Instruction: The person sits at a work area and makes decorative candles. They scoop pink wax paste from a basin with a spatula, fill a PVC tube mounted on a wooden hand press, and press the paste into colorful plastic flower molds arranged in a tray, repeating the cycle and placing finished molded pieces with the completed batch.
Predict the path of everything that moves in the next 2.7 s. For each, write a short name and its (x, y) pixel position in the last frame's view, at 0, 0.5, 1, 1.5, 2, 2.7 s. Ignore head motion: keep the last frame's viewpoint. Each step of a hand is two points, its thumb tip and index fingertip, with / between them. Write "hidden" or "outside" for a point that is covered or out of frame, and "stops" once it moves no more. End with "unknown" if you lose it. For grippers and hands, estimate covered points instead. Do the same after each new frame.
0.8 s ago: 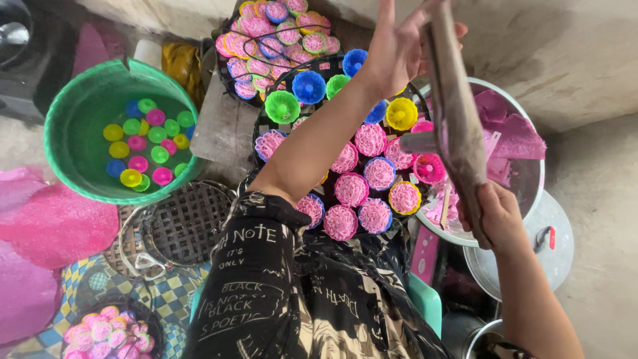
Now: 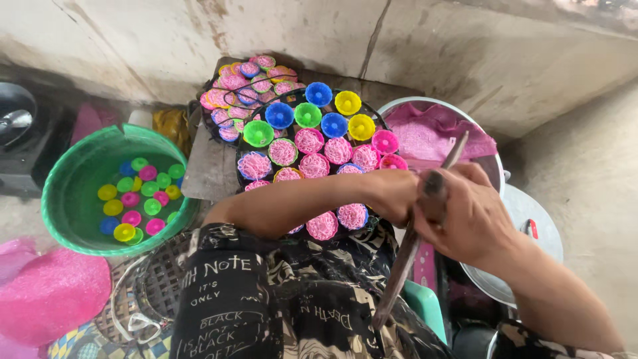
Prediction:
wooden press bar with metal cylinder: (416, 227) (355, 183) (275, 145) (251, 136) (274, 134) (279, 131)
wooden plunger bar with white tube: (433, 199) (544, 253) (400, 153) (354, 151) (359, 160) (368, 163)
wooden-handled spatula: (421, 206) (421, 206) (421, 206) (451, 211) (460, 232) (447, 249)
left hand: (407, 220)/(414, 207) (353, 190)/(357, 171) (319, 157)/(313, 141) (289, 149)/(278, 135) (305, 152)/(293, 140) (311, 156)/(298, 145)
right hand: (424, 204)/(435, 186) (553, 225)/(572, 198) (432, 189)/(444, 165) (468, 221)/(460, 220) (463, 234)/(465, 240) (447, 250)/(449, 253)

